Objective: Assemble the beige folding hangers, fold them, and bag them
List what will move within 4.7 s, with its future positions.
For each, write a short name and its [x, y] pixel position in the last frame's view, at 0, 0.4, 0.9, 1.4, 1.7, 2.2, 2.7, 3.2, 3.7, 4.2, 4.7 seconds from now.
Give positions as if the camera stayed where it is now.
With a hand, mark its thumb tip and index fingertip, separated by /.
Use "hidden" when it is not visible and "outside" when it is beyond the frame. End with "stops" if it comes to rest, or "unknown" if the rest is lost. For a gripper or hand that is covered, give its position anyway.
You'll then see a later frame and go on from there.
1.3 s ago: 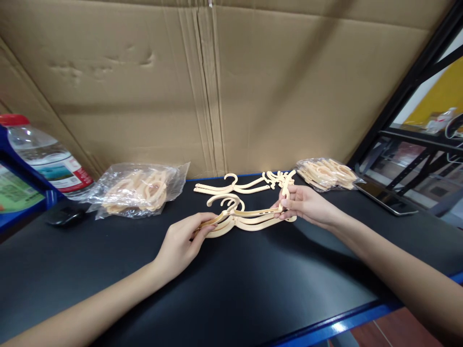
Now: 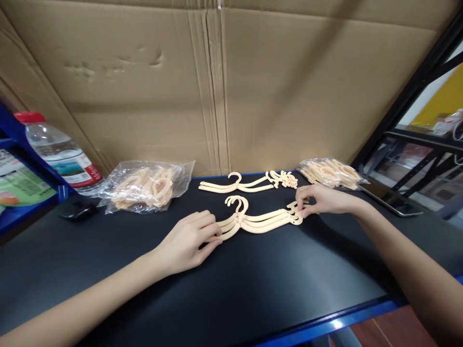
left hand: [219, 236]/[219, 242] [218, 231]/[217, 235] [216, 228]/[220, 227] [213, 226]/[219, 226] [214, 227]/[222, 225] [213, 224]/[221, 222] [214, 225]/[221, 224] [214, 226]/[222, 222] [213, 224]/[222, 221] [214, 226]/[222, 223] [215, 212]/[220, 205]
right hand: [299, 216]/[301, 214] [298, 215]/[303, 212] [299, 212]/[301, 208] [280, 221]/[273, 208] [280, 222]/[274, 212] [278, 215]/[271, 206] [294, 184]/[290, 186] [294, 212]/[282, 198] [294, 214]/[283, 204] [300, 184]/[294, 183] [302, 181]/[289, 177]

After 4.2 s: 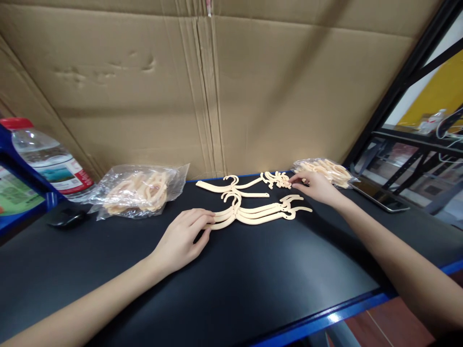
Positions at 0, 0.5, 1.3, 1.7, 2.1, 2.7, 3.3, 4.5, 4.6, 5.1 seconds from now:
beige plastic hanger: [232, 192] [232, 192] [234, 193] [232, 186] [237, 215] [225, 214] [231, 219] [227, 211] [234, 218] [237, 223]
beige hanger extension arm: hidden [289, 178] [297, 173] [303, 168] [293, 171] [294, 198] [286, 201] [300, 195] [298, 208] [294, 216]
left hand: [209, 228]/[216, 225] [209, 214]/[214, 207] [220, 191]/[222, 191] [219, 194]/[217, 191] [220, 229]/[222, 219] [215, 228]/[217, 221] [215, 230]/[219, 224] [214, 229]/[213, 230] [218, 235]/[216, 238] [215, 234]/[218, 236]
right hand: [294, 184]/[288, 183] [296, 181]/[283, 177] [302, 172]/[299, 172] [311, 164]/[313, 161] [284, 190]/[286, 184] [281, 215]/[281, 212] [280, 218]/[280, 216] [298, 195]/[297, 194] [299, 207]/[299, 205] [297, 214]/[298, 213]

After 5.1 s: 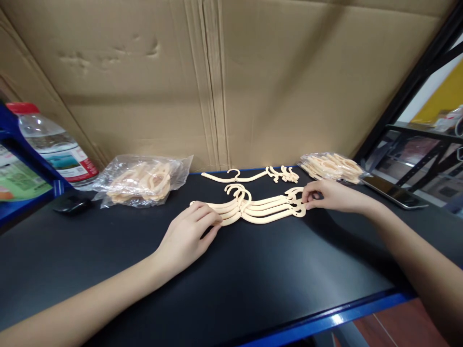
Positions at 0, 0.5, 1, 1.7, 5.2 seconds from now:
left hand: [218, 223]/[221, 226] [216, 220]/[221, 221] [215, 221]/[219, 223] [215, 222]/[222, 223] [241, 217]/[241, 217]
right hand: [304, 206]/[305, 206] [299, 196]/[295, 200] [281, 212]/[284, 214] [282, 209]/[284, 213] [297, 171]/[293, 174]

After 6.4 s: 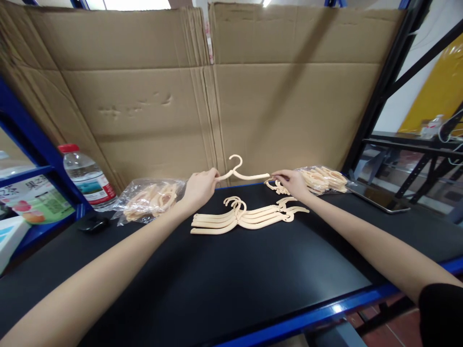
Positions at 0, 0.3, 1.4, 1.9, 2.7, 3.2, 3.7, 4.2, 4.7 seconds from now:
beige plastic hanger: [234, 171] [231, 187] [228, 207] [231, 208] [231, 209] [224, 198] [227, 202] [238, 222] [239, 218]
beige hanger extension arm: [279, 179] [278, 171] [278, 184] [275, 195] [277, 193] [278, 183] [283, 201] [292, 215] [295, 211]
left hand: [217, 180]/[217, 179] [214, 203]/[214, 201] [217, 221]/[220, 217] [218, 222]/[220, 218] [218, 221]/[220, 218] [216, 219]/[218, 214] [212, 221]/[216, 220] [219, 237]/[223, 238] [232, 249]/[230, 221]
right hand: [275, 176]/[271, 177] [283, 170]/[283, 170] [276, 200]/[279, 199] [275, 210]/[277, 210] [274, 212]/[279, 207] [271, 203]/[269, 199] [289, 203]/[288, 201] [294, 208]/[294, 211] [261, 232]/[257, 208]

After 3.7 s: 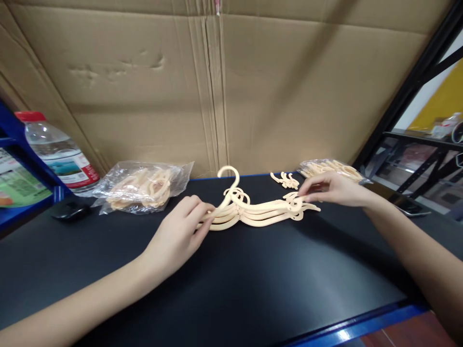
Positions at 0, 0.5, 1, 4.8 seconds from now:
beige plastic hanger: [231, 197] [243, 222] [245, 218] [245, 218]
beige hanger extension arm: [300, 199] [306, 215] [315, 212] [315, 212]
left hand: [210, 217]/[215, 216] [218, 237]/[223, 237] [233, 250]/[232, 216] [221, 229]/[227, 204]
right hand: [304, 200]/[301, 197] [307, 206]/[306, 209] [268, 232]/[262, 203] unknown

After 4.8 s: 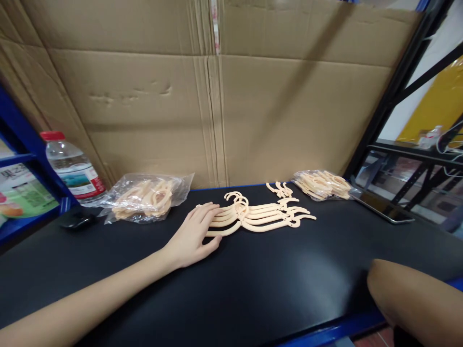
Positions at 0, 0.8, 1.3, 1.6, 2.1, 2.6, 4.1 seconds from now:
beige plastic hanger: [242, 223] [242, 223] [242, 223] [242, 225] [249, 219] stops
beige hanger extension arm: [287, 189] [287, 189] [287, 189] [287, 189] [287, 189] [291, 188] [201, 233]
left hand: [219, 236]/[225, 213] [218, 235]/[223, 213] [211, 228]/[217, 212] [214, 226]/[214, 210] [216, 227]/[220, 211] [219, 240]/[226, 232] [221, 231]/[222, 241]

